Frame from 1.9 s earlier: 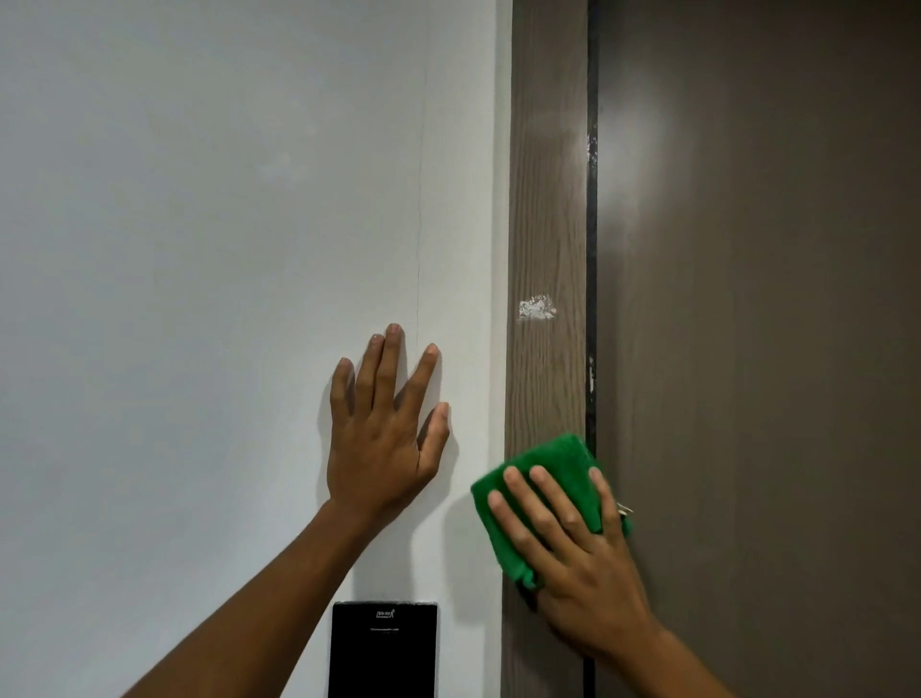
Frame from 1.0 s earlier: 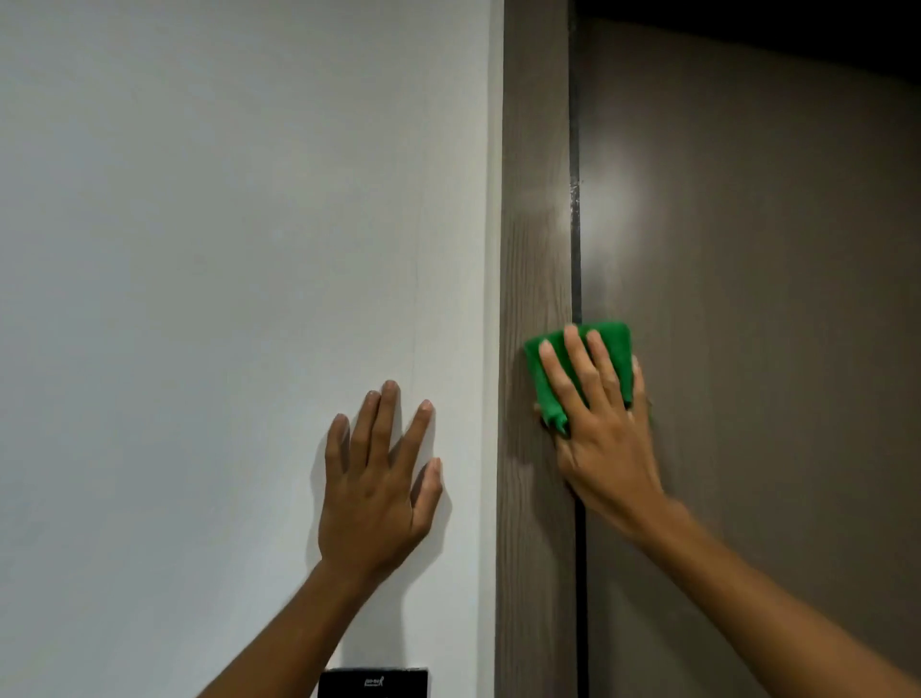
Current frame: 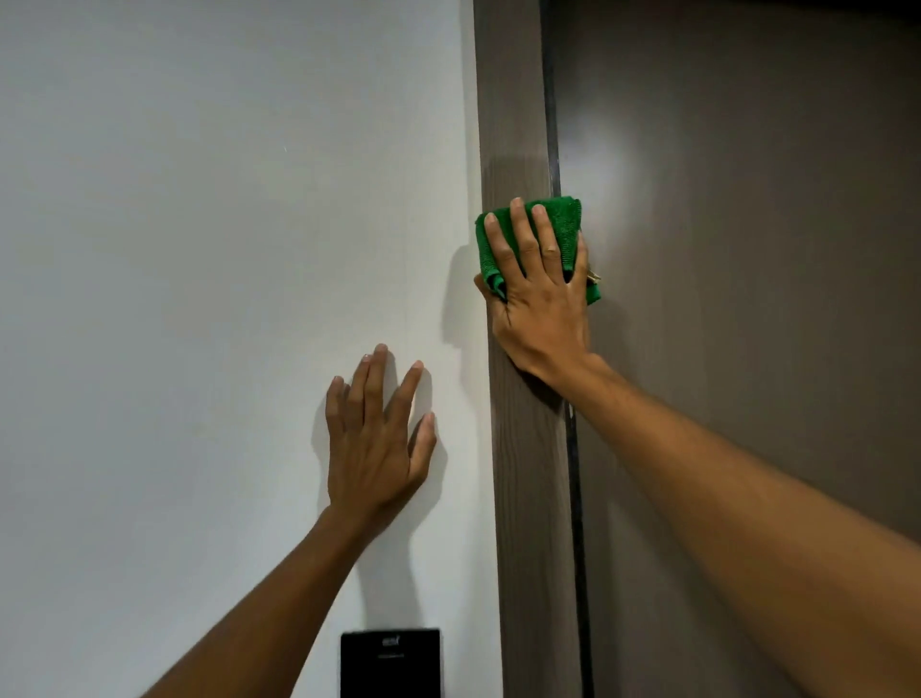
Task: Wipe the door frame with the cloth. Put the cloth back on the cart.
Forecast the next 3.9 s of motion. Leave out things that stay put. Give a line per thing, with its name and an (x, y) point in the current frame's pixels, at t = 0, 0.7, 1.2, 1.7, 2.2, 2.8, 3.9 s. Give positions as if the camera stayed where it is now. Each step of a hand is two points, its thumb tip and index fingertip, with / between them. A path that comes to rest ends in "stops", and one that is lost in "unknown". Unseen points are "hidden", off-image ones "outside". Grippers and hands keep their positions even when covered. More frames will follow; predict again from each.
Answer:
green folded cloth: (534, 249) outside (572, 539) outside outside outside hidden
left hand: (428, 421)/(409, 366) (478, 672)/(456, 593) (476, 672)/(453, 595) outside/(492, 659) outside outside unknown
right hand: (483, 278)/(496, 220) outside/(524, 683) (511, 575)/(535, 504) outside/(572, 644) outside outside unknown

